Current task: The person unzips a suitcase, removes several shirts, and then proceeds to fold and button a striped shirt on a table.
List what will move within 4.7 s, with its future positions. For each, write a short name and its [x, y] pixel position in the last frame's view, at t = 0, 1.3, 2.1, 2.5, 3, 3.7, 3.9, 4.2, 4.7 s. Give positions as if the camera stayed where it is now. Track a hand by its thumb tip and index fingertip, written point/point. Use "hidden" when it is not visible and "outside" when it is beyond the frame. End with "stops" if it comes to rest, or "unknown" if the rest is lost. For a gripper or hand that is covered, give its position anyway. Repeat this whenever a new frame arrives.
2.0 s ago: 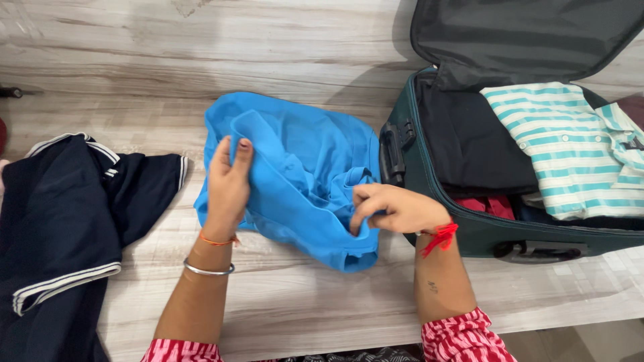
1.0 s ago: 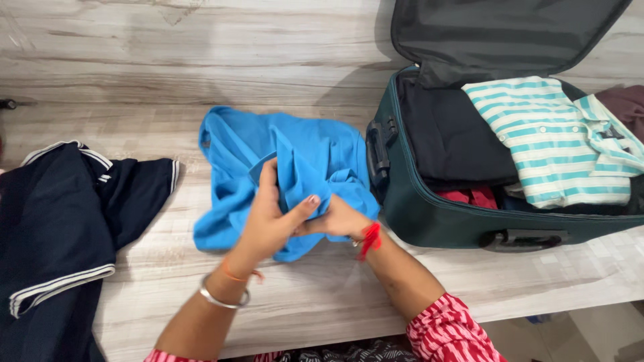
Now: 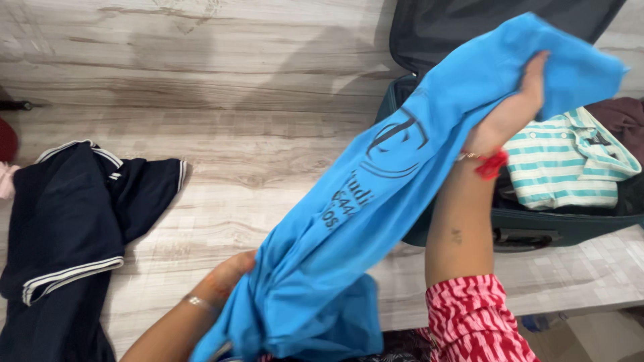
bright blue printed T-shirt: [372, 196] [56, 254] [48, 232] [68, 233] [111, 195] [86, 216] stops
teal and white striped shirt: [565, 163] [565, 163] [565, 163] [565, 163] [565, 163] [570, 128] [562, 133] [584, 131] [366, 124]
left hand: [254, 260]/[301, 251] [91, 319]/[31, 282] [96, 248]/[50, 227] [92, 250]/[51, 229] [135, 210]/[96, 183] [449, 171]/[442, 133] [449, 172]/[448, 140] [478, 139]/[471, 125] [332, 124]/[355, 132]
right hand: [548, 57]/[521, 33] [94, 165]/[127, 116] [61, 230]/[57, 193] [159, 238]/[144, 218] [308, 246]/[302, 230] [493, 141]/[508, 110] [498, 132]/[506, 118] [554, 98]/[557, 82] [363, 161]/[337, 127]

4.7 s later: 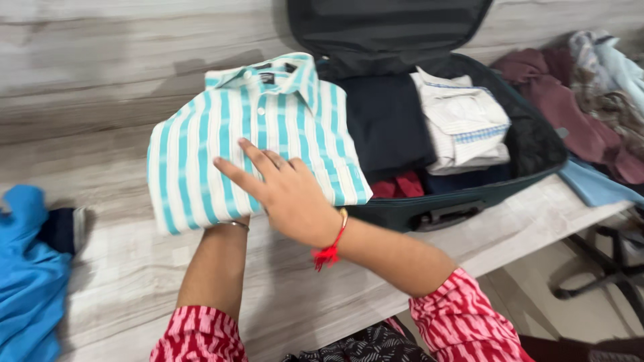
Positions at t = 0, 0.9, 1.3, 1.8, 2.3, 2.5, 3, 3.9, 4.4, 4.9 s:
teal and white striped shirt: [257, 146] [235, 230] [229, 248] stops
left hand: [238, 138]/[269, 140] [129, 186]/[131, 190] [213, 202]/[223, 187] [212, 220]/[222, 199] [227, 225]/[222, 201] [228, 227]/[225, 214] [230, 224]/[231, 221] stops
right hand: [264, 188]/[220, 158] [271, 273]/[231, 252] [263, 269]/[245, 249] [234, 219]/[230, 216] [231, 207]/[226, 205] [232, 217]/[229, 211] [240, 215]/[235, 210] [242, 225]/[245, 221] [240, 226]/[231, 214] [242, 225]/[241, 221]

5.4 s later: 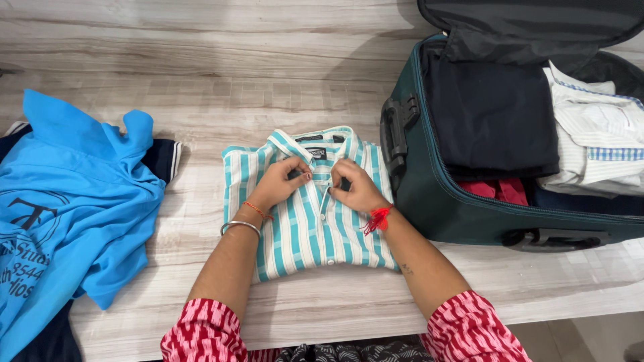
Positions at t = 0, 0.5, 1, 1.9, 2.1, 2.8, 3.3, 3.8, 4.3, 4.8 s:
teal and white striped shirt: [310, 205] [305, 199] [301, 190] [302, 191] [304, 191] [304, 192] [305, 190] stops
left hand: [311, 177]/[309, 175] [308, 170]/[307, 166] [307, 196]/[315, 178] [314, 204]/[314, 197] [314, 207]/[314, 204] [317, 210]/[316, 204] [320, 212]/[315, 207] [314, 198]/[316, 194] [315, 200]/[311, 195] [315, 203]/[314, 200]
right hand: [332, 191]/[341, 186] [322, 216]/[309, 206] [320, 202]/[319, 196] [326, 202]/[322, 195] [328, 201]/[323, 194] [329, 210]/[325, 201] [326, 207]/[319, 201] [327, 194]/[321, 188] stops

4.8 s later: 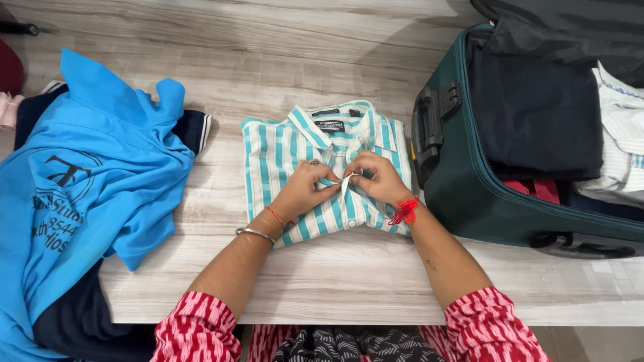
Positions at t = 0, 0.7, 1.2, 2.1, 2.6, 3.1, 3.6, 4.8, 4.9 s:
teal and white striped shirt: [326, 173] [325, 172] [326, 172] [325, 190] [318, 208] [342, 105] [427, 65] [313, 192] [312, 191]
left hand: [339, 189]/[338, 187] [334, 190]/[336, 185] [334, 183]/[335, 178] [271, 163]/[236, 134] [254, 167]/[241, 155] [210, 46]/[187, 22] [251, 54]/[235, 85] [302, 140]/[303, 123] [307, 146]/[309, 133]
right hand: [351, 182]/[347, 176] [343, 193]/[338, 179] [344, 189]/[343, 183] [356, 185]/[389, 136] [388, 192]/[396, 161] [483, 13]/outside outside [330, 143]/[324, 136] [327, 153]/[316, 147]

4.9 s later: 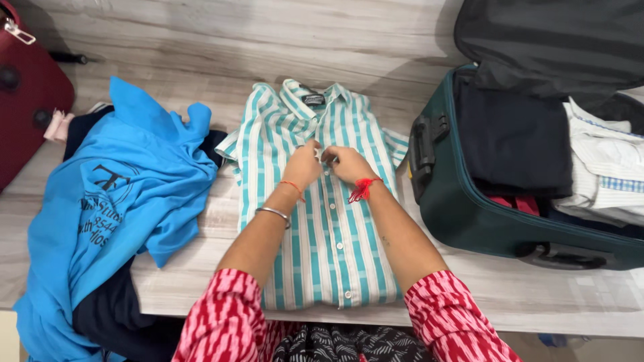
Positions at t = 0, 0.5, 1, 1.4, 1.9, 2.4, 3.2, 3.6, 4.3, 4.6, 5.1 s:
left hand: [316, 158]/[318, 146] [311, 164]/[315, 150] [314, 166]/[320, 153] [325, 168]/[326, 165] [326, 174]/[327, 170] [331, 170]/[330, 166] [332, 168]/[330, 171] [323, 159]/[325, 166] [324, 167]/[331, 157] [333, 193]/[339, 183] [336, 200]/[335, 196]
right hand: [333, 165]/[324, 159] [336, 171]/[331, 166] [331, 173]/[327, 167] [332, 175]/[331, 168] [335, 177]/[335, 171] [338, 167]/[336, 162] [338, 173]/[335, 165] [339, 169]/[337, 163] [350, 178]/[348, 170] [352, 177]/[350, 168] [355, 175]/[355, 161]

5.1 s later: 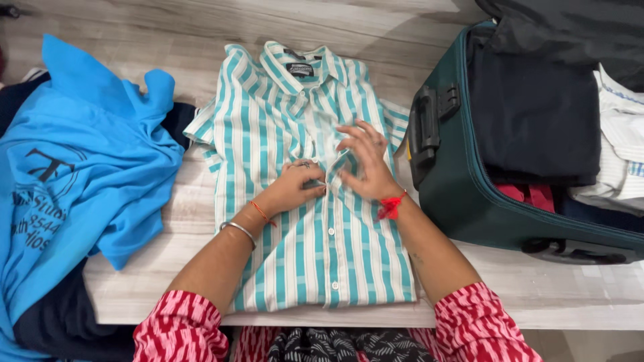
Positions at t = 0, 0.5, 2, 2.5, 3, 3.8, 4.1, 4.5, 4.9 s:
teal and white striped shirt: [310, 181] [310, 184] [316, 181] [314, 179] [311, 176] [309, 184] [307, 185] [312, 164] [299, 154]
left hand: [324, 193]/[324, 187] [327, 192]/[328, 190] [330, 193]/[326, 187] [326, 171]/[325, 174] [307, 162]/[301, 156] [244, 168]/[205, 163] [221, 183]/[214, 185] [201, 77]/[192, 68] [297, 139]/[295, 103]
right hand: [345, 166]/[345, 150] [336, 191]/[333, 181] [338, 192]/[332, 186] [340, 177]/[334, 170] [347, 171]/[345, 157] [379, 183]/[381, 160] [397, 179]/[381, 172] [423, 100]/[415, 86] [324, 141]/[321, 118]

